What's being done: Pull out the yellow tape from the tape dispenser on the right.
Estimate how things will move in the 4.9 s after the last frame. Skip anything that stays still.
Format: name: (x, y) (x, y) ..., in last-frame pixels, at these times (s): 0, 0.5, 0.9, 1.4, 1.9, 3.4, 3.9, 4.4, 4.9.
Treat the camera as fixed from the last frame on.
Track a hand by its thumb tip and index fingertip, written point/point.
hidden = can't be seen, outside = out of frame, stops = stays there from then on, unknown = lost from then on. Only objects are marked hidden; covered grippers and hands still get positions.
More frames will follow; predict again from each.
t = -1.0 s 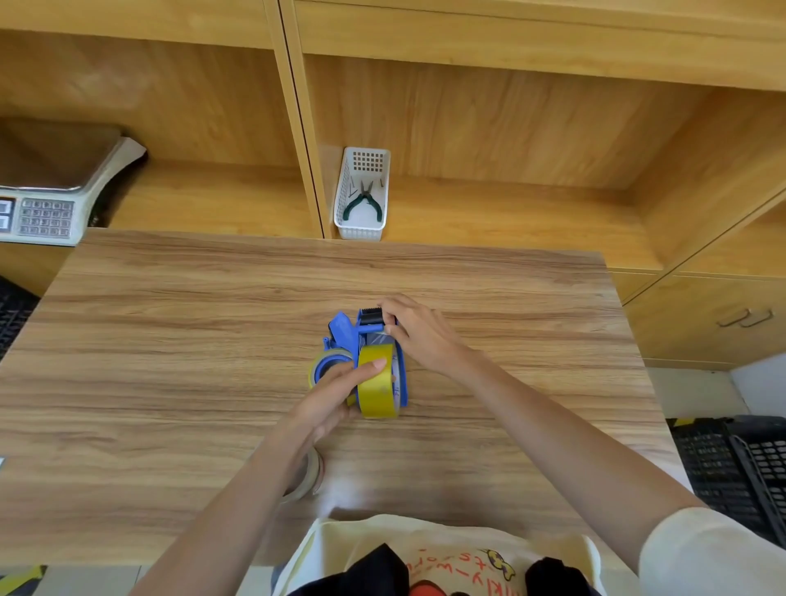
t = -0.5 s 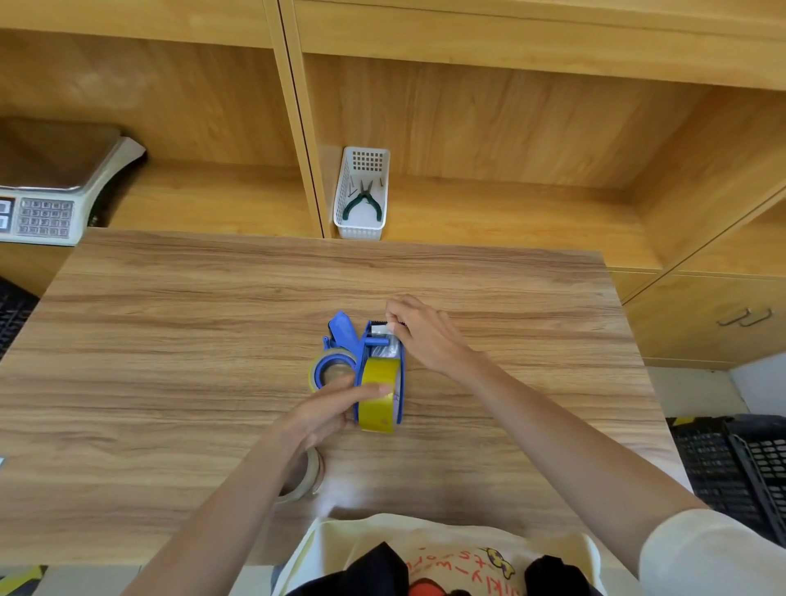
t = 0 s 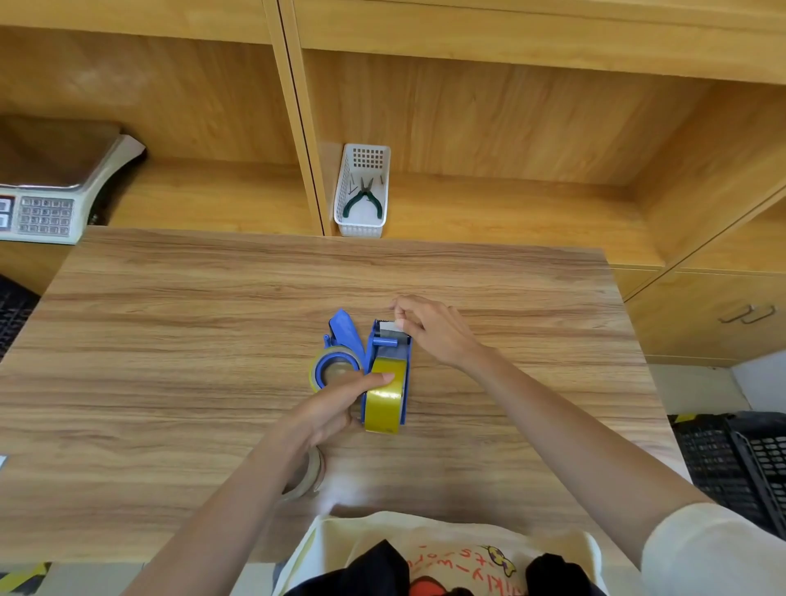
blue tape dispenser with yellow tape: (387, 379) (388, 380) (384, 382) (389, 381) (389, 382) (398, 363) (423, 370) (419, 376) (419, 379)
left hand: (400, 372)/(397, 372) (398, 368)/(399, 381) (389, 357)/(399, 377) (388, 373)/(404, 385) (387, 380)/(401, 391) (376, 345)/(377, 350) (397, 423)/(396, 368) (400, 407)/(395, 355) (391, 388)/(398, 340)
right hand: (401, 319)/(406, 326) (411, 311)/(411, 317) (412, 306)/(408, 312) (420, 295)/(418, 305) (424, 313)/(425, 316) (403, 324)/(410, 326) (413, 336)/(435, 322) (406, 343)/(432, 337) (417, 344)/(425, 321)

